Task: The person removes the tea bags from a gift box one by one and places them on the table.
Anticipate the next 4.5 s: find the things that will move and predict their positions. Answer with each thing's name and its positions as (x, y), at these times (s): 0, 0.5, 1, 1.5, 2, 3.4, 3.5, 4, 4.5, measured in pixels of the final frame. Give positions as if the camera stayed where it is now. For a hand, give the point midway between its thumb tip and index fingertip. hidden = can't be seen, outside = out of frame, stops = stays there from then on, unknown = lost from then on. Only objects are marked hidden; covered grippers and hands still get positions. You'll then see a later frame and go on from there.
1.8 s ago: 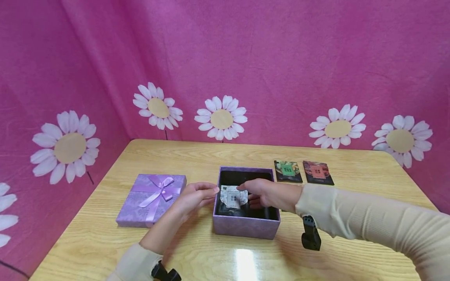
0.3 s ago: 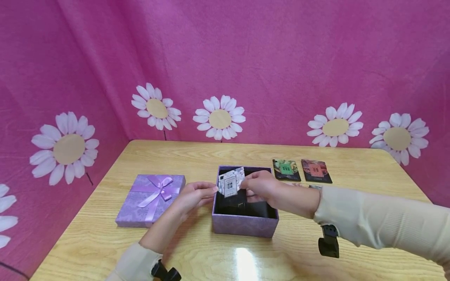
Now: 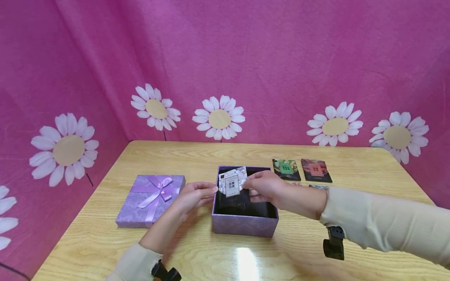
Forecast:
white and black tea bag: (233, 187) (238, 183) (247, 175) (258, 172) (274, 176) (300, 211) (301, 213) (303, 228) (302, 231)
right hand: (243, 184) (250, 180) (260, 173) (269, 171) (284, 175) (309, 208) (311, 211) (312, 224) (312, 226)

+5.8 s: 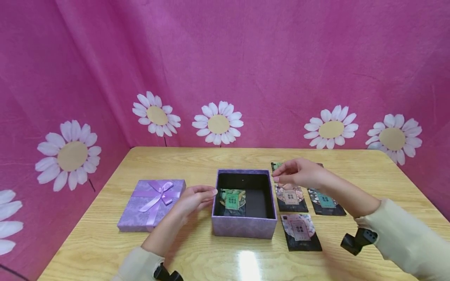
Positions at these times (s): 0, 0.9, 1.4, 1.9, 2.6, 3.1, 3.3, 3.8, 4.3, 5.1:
green and black tea bag: (232, 203) (232, 203) (232, 203) (232, 203) (232, 201) (226, 199) (223, 198) (224, 195) (228, 197) (242, 182)
right hand: (274, 177) (243, 174) (234, 178) (240, 182) (242, 189) (229, 186) (225, 191) (225, 195) (229, 197) (245, 181)

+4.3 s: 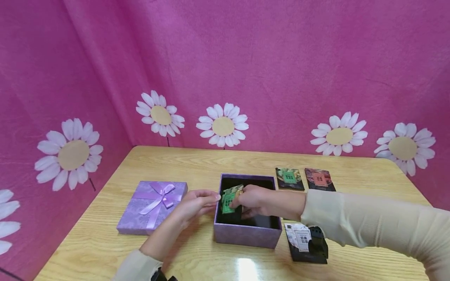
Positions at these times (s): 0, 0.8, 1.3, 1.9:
green and black tea bag: (231, 203) (247, 189) (259, 185) hidden
right hand: (233, 203) (249, 187) (261, 183) unknown

